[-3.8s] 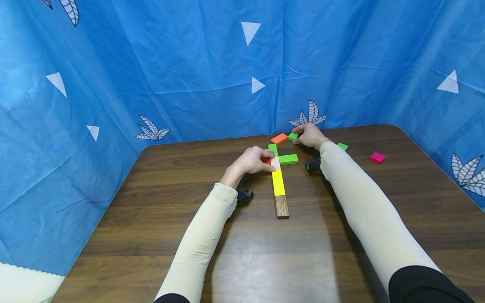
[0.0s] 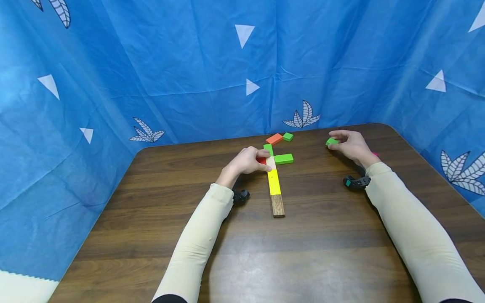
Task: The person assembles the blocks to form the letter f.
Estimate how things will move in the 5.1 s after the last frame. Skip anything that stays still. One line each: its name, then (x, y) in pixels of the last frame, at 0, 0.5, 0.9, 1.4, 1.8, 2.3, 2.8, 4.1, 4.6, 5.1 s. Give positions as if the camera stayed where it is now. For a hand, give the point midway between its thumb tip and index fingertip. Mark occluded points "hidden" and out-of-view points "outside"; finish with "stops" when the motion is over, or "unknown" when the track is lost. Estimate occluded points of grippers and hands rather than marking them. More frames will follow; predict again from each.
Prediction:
small green block: (332, 142) (328, 140) (320, 139) (313, 137) (306, 138) (301, 140) (298, 140) stops
right hand: (331, 139) (326, 137) (317, 137) (309, 136) (305, 137) (300, 140) (298, 140) (295, 141) (297, 139) (303, 141)

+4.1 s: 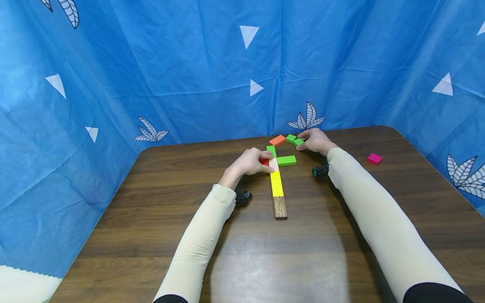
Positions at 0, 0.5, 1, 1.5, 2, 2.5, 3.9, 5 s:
right hand: (299, 142) (300, 140) (307, 142) (317, 149) (334, 149) (353, 148) (374, 159) (370, 157)

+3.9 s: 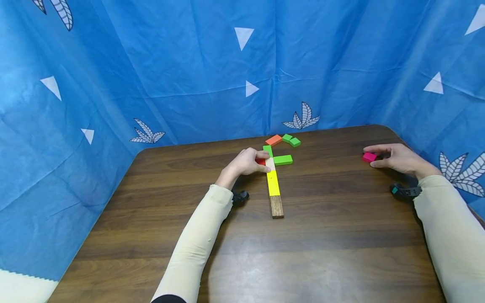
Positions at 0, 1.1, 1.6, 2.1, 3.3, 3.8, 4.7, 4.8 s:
small pink block: (369, 157) (364, 156) (357, 155) (340, 153) (314, 151) (305, 149) (300, 149) (299, 149)
right hand: (369, 157) (364, 156) (356, 155) (339, 154) (316, 151) (307, 149) (302, 149) (302, 149)

